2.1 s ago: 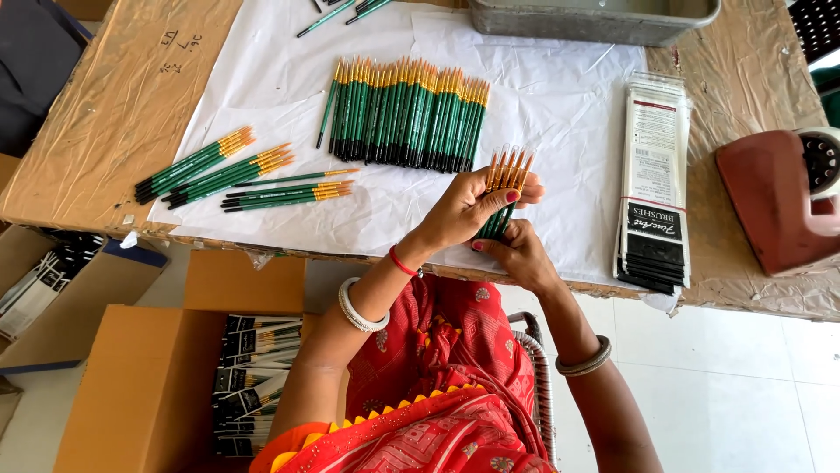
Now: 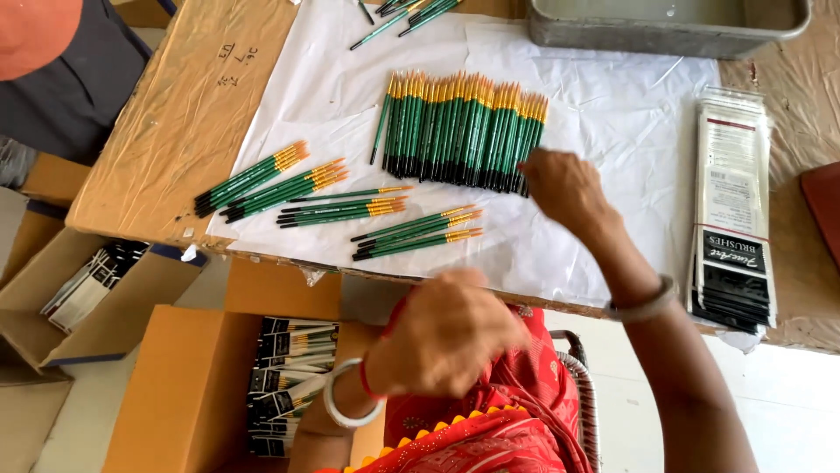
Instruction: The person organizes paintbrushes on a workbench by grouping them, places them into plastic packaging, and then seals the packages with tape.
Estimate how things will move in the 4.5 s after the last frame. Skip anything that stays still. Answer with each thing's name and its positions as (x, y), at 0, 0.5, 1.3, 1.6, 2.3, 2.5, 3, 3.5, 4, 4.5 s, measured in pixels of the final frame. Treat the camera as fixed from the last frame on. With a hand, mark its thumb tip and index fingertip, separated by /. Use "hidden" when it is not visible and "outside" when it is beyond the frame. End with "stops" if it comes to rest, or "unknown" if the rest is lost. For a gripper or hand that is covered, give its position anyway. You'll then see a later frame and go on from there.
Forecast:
bunch of green paintbrushes: hidden (534, 132) (604, 234) (567, 222) (581, 227) (584, 228) (591, 226) (583, 229) stops
single green paintbrush: hidden hidden hidden hidden hidden hidden hidden (580, 190) (563, 209) (523, 130)
right hand: (521, 165)/(534, 175) (517, 119)/(546, 114) (585, 239)/(591, 218) (536, 258)/(528, 251) (535, 264)/(535, 250) (538, 264)/(534, 251) stops

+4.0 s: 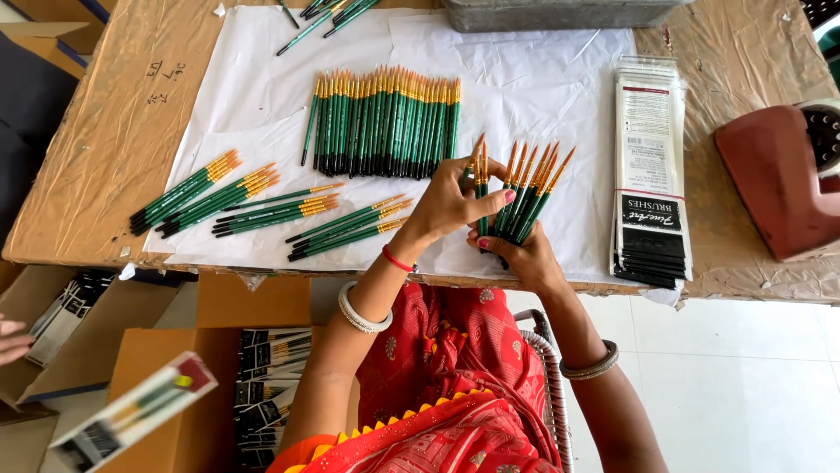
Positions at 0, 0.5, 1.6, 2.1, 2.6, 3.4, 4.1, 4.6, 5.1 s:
bunch of green paintbrushes: (516, 197) (517, 199) (513, 199) (514, 198) (517, 202) (522, 194) (491, 270) (483, 277) (510, 213)
single green paintbrush: (483, 181) (410, 109) hidden hidden (407, 95) (415, 117) (526, 48) (506, 39) (508, 25)
few green paintbrushes: hidden (365, 81) (484, 183) (482, 182) (335, 82) (336, 126) (507, 43) outside (313, 11)
left hand: (508, 190)/(506, 178) (413, 76)/(423, 86) (518, 208)/(513, 198) (516, 205)/(511, 204) (389, 89)/(396, 97) (407, 128)/(404, 129) (520, 49)/(511, 46) (361, 6)/(357, 4) (517, 21)/(526, 22)
right hand: (481, 241)/(477, 227) (484, 240)/(477, 227) (482, 241)/(483, 234) (480, 242)/(482, 235) (484, 241)/(478, 229) (486, 239)/(481, 228) (481, 277)/(458, 273) (473, 282)/(457, 266) (480, 241)/(472, 238)

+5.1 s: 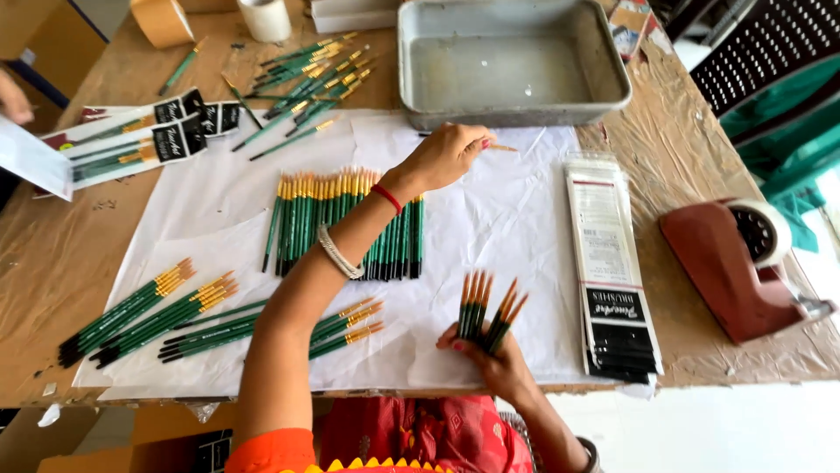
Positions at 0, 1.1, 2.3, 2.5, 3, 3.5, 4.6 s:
bunch of green paintbrushes: (486, 319) (477, 315) (429, 333) (421, 336) (415, 334) (406, 337) (364, 347)
bunch of green paintbrushes: hidden hidden hidden hidden (432, 217) (510, 318) (469, 316)
left hand: (481, 142)/(489, 141) (492, 325)/(516, 302) (465, 358)/(426, 317) (454, 354)/(423, 320) (444, 353)/(414, 323) (421, 340)/(410, 315) (486, 315)/(498, 302)
right hand: (457, 348)/(449, 347) (451, 353)/(444, 344) (467, 254)/(471, 255) (431, 216)/(449, 221) (424, 214)/(440, 212) (482, 336)/(468, 331) (450, 361)/(443, 356)

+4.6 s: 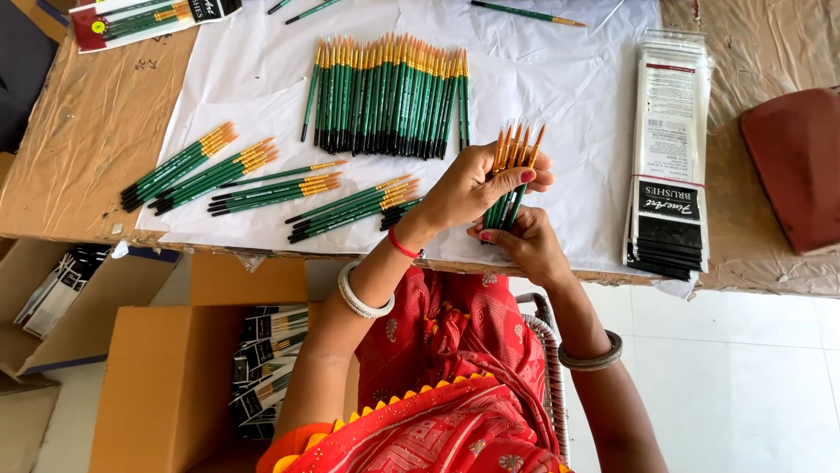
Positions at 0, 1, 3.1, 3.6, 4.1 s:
bunch of green paintbrushes: (509, 184) (506, 187) (557, 331) (615, 362) (602, 9)
left hand: (528, 173)/(543, 164) (517, 179)/(523, 162) unknown
right hand: (485, 234)/(478, 229) (484, 235)/(472, 220) (525, 313)/(521, 343) (570, 335)/(567, 366) (607, 25)/(616, 4)

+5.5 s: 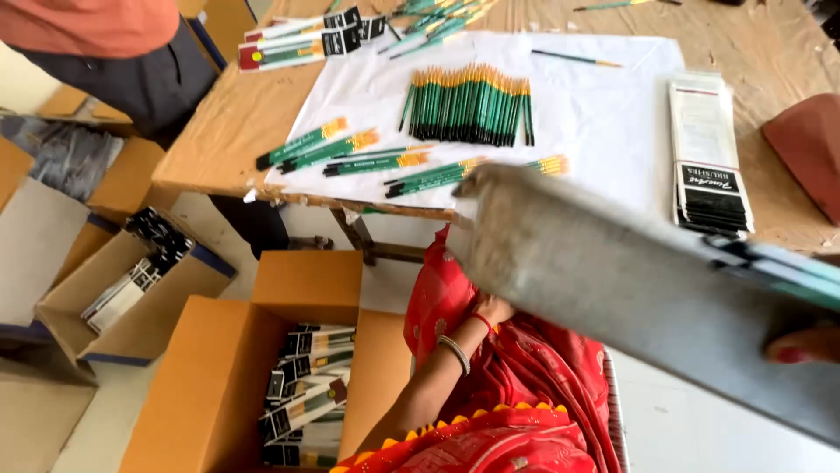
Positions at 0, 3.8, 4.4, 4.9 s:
single green paintbrush: (575, 59) (575, 59) (600, 18) hidden
left hand: (531, 286)/(517, 267) (520, 86)/(518, 82) (608, 11)/(608, 17) (533, 135)/(527, 135)

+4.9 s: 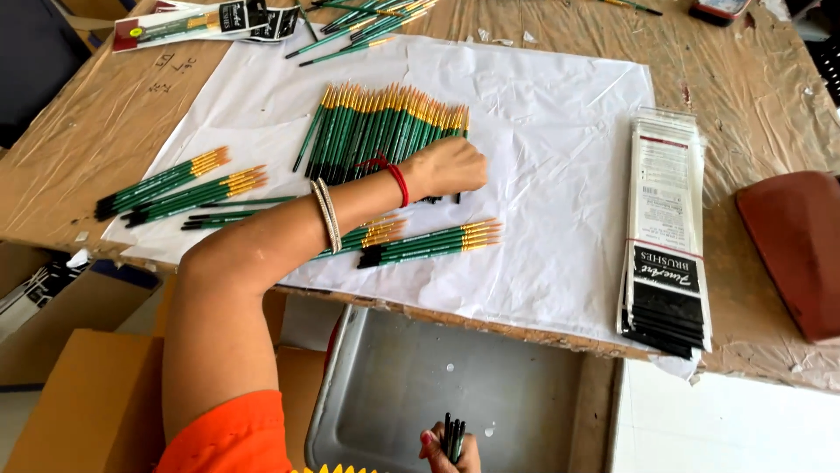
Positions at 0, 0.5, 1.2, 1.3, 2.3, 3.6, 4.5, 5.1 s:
bunch of green paintbrushes: (453, 439) (464, 432) (526, 435) (525, 432) (528, 428) (547, 449) (801, 359) (688, 373)
single green paintbrush: hidden (482, 186) (414, 391) (413, 391) (404, 392) (229, 229) hidden hidden
printed plastic brush sleeve: (665, 217) (665, 217) (665, 217) (665, 217) (665, 217) (665, 217) (665, 217) (654, 202)
left hand: (462, 173)/(454, 173) (473, 201)/(472, 193) (353, 380)/(364, 375) (350, 378)/(362, 373) (343, 383)/(345, 386) (183, 246)/(175, 241) (472, 417)/(482, 403) (660, 251)/(653, 260)
right hand: (425, 432)/(430, 454) (435, 424)/(431, 435) (497, 412)/(487, 404) (494, 409)/(484, 401) (492, 404)/(482, 397) (524, 431)/(510, 431) (731, 330)/(702, 360) (688, 364)/(682, 337)

